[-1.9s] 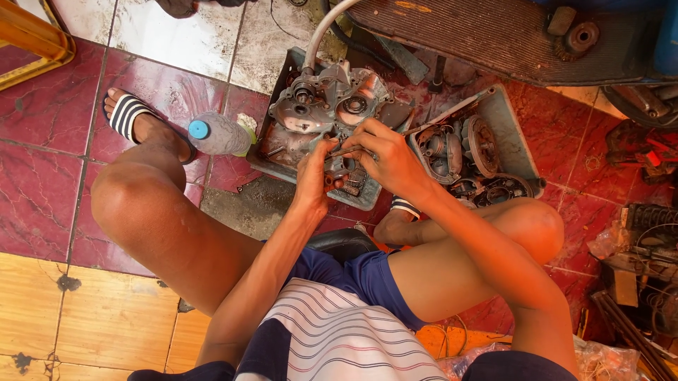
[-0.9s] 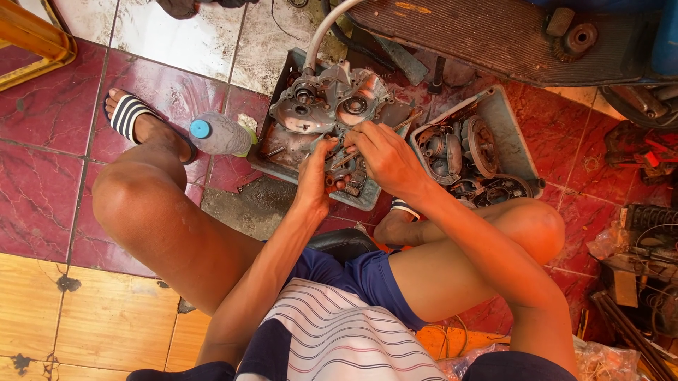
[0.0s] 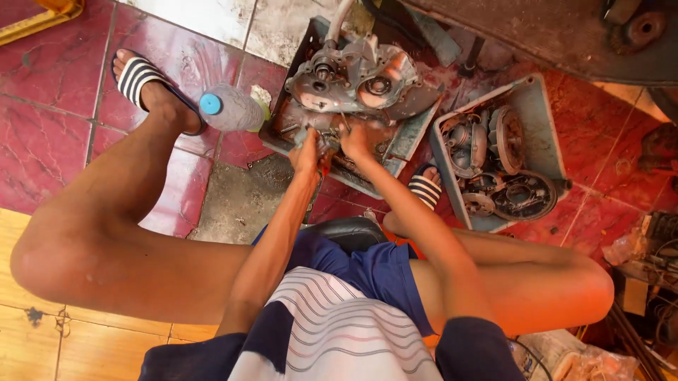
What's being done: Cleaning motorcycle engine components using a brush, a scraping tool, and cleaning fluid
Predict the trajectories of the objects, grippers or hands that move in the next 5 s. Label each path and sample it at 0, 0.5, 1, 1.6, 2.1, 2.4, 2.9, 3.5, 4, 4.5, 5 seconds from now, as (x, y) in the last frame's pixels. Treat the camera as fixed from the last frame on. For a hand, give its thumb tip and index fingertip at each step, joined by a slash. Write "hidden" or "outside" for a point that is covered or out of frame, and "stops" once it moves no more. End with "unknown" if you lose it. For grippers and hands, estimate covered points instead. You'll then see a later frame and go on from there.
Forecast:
small metal carburetor body: (323, 143) (305, 138) (303, 140) (311, 139) (338, 145) (350, 145) (344, 147) (334, 152) stops
plastic bottle with blue cap: (233, 110) (233, 110) (233, 110) (233, 110) (233, 110) (233, 110) (233, 110) (233, 110) (233, 109) (280, 128) (354, 118)
paintbrush with orange-tipped yellow handle: hidden (327, 157) (327, 157) (342, 145) (377, 147) (382, 153) (374, 153) (356, 166) (361, 171) stops
left hand: (319, 133)/(312, 144) (304, 125)/(303, 135) (296, 128)/(299, 138) (302, 129)/(304, 137) (344, 131)/(320, 134) (344, 135)/(334, 135) (334, 141)/(332, 132) (291, 147)/(273, 149) (262, 106)/(206, 102) (304, 142)/(248, 115) (377, 120)/(336, 103)
right hand: (340, 126)/(341, 139) (327, 109)/(325, 115) (329, 125)/(320, 112) (338, 142)/(337, 139) (370, 140)/(368, 136) (373, 145)/(372, 140) (367, 144)/(368, 133) (360, 150)/(363, 133) (324, 135)/(328, 117) (276, 128)/(300, 104) (377, 135)/(415, 140)

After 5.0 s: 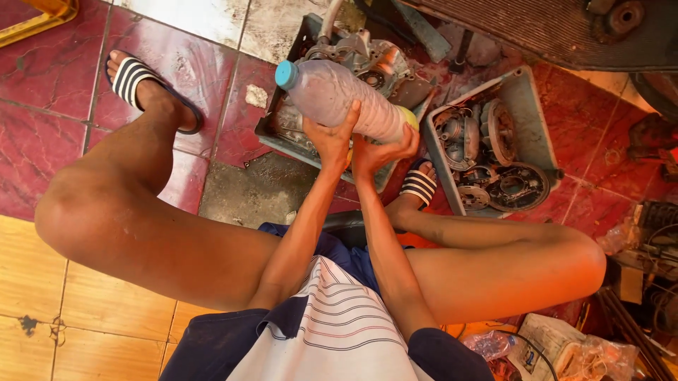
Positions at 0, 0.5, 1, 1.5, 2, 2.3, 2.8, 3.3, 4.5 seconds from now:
small metal carburetor body: (326, 142) (326, 142) (326, 142) (323, 136) (327, 139) (318, 138) (328, 139) (330, 137) (336, 131)
plastic bottle with blue cap: (344, 103) (380, 115) (412, 135) (411, 129) (407, 127) (398, 125) (410, 127) (415, 132) (420, 138)
left hand: (367, 102)/(326, 86) (389, 112)/(360, 105) (361, 120)/(357, 121) (318, 129)/(318, 125) (320, 139)/(323, 135) (317, 142)/(319, 136) (328, 147)/(322, 147) (324, 140)/(321, 143) (340, 141)/(328, 116)
right hand: (368, 121)/(405, 123) (420, 135)/(403, 120) (441, 140)/(435, 133) (400, 122)/(436, 121) (384, 124)/(429, 117) (377, 123)/(417, 115) (386, 121)/(424, 118) (400, 124)/(429, 124) (418, 128)/(441, 133)

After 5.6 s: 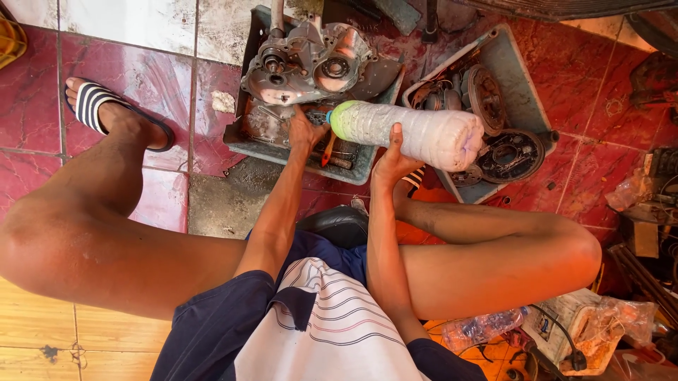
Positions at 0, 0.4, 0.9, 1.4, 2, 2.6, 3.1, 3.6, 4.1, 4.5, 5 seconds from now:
small metal carburetor body: (315, 117) (315, 124) (312, 130) (306, 123) (302, 120) stops
left hand: (333, 125)/(303, 110) (321, 113)/(310, 116) (306, 115)/(320, 128) (295, 112)/(315, 114) (283, 120)/(311, 110) stops
right hand: (398, 123)/(429, 124) (401, 120)/(433, 121) (400, 125)/(433, 125) (422, 124)/(425, 136) (429, 126)/(423, 132) (418, 118)/(435, 121) (431, 124)/(431, 125) (423, 121)/(419, 123) stops

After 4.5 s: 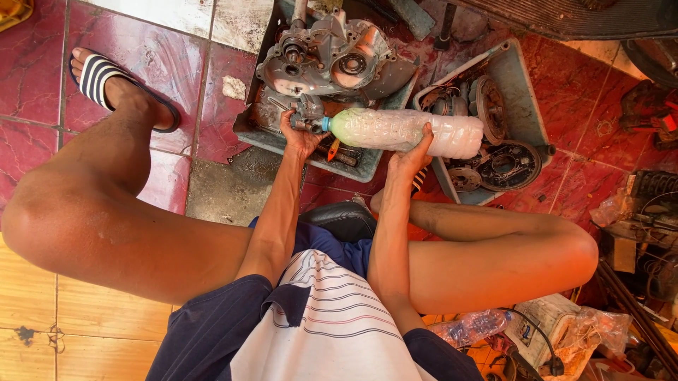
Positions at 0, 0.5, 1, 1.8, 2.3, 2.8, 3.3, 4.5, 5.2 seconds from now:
small metal carburetor body: (307, 114) (308, 115) (306, 112) hidden hidden (286, 104) (287, 105) (315, 96) (333, 117)
plastic bottle with blue cap: (405, 131) (401, 130) (345, 127) (228, 109) (200, 86) stops
paintbrush with orange-tipped yellow handle: (334, 148) (334, 148) (334, 148) (334, 148) (334, 148) (334, 148) (340, 128) (398, 103) (387, 119)
left hand: (292, 115)/(314, 112) (294, 111)/(317, 109) (286, 106)/(291, 107) (268, 107)/(266, 100) (250, 101)/(266, 96) (268, 96)/(290, 99) (274, 98)/(294, 102) (306, 70)/(321, 86) (326, 90)/(339, 103)
right hand: (427, 123)/(430, 125) (431, 124)/(431, 125) (382, 104)/(367, 114) (218, 74)/(217, 86) (236, 81)/(248, 104) (331, 118)/(327, 111) (343, 140)/(336, 132) (377, 99)/(368, 79) (364, 113)/(353, 100)

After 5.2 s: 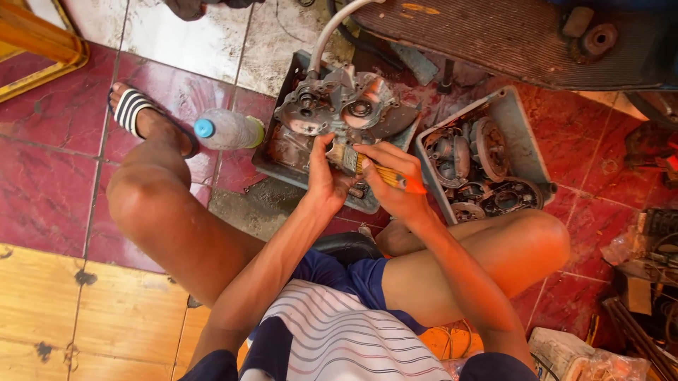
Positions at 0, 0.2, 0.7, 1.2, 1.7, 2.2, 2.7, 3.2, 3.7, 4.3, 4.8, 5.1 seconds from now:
paintbrush with orange-tipped yellow handle: (378, 170) (381, 165) (374, 162) (367, 175) (373, 184) (370, 203) (356, 200) (383, 179) (402, 171) (408, 166) (411, 165) (414, 163)
left hand: (334, 133)/(345, 142) (328, 132)/(342, 142) (326, 133)/(336, 143) (325, 131)/(333, 140) (339, 130)/(334, 139) (332, 128)/(333, 136) (330, 128)/(336, 134) (318, 131)/(332, 140) (322, 136)/(334, 142) (323, 143)/(341, 147) (326, 148)/(342, 151) (331, 151)/(347, 154)
right hand: (365, 157)/(355, 146) (367, 154)/(357, 144) (376, 143)/(363, 132) (359, 159)/(346, 148) (363, 167)/(349, 159) (352, 180)/(338, 169) (341, 185)/(332, 175) (374, 160)/(361, 154) (396, 150)/(380, 141) (399, 145)/(381, 142) (403, 143)/(385, 135) (401, 141)/(380, 140)

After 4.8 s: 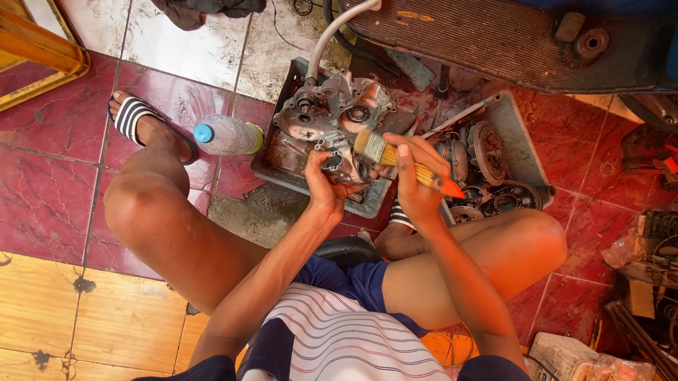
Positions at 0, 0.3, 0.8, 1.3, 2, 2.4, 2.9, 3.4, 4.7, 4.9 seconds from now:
small metal carburetor body: (341, 162) (345, 168) (355, 172) (345, 182) (344, 189) (342, 189) (352, 197) (350, 193) (336, 187) (336, 183)
paintbrush with orange-tipped yellow handle: (407, 163) (409, 162) (413, 170) (408, 168) (400, 164) (397, 172) (400, 169) (408, 170) (411, 161) (402, 172)
left hand: (326, 153)/(342, 156) (331, 156)/(346, 159) (347, 167)/(355, 162) (338, 182)/(350, 174) (339, 187)/(350, 183) (337, 187)/(346, 192) (342, 192)/(353, 191) (337, 192)/(349, 190) (332, 178)/(337, 178) (316, 177)/(320, 180)
right hand: (401, 147)/(384, 139) (399, 145)/(379, 144) (402, 148)/(386, 147) (396, 151)/(375, 152) (389, 152)/(373, 156) (382, 157)/(366, 162) (389, 157)/(373, 159) (398, 147)/(380, 148) (406, 142)/(383, 142) (395, 153)/(375, 153)

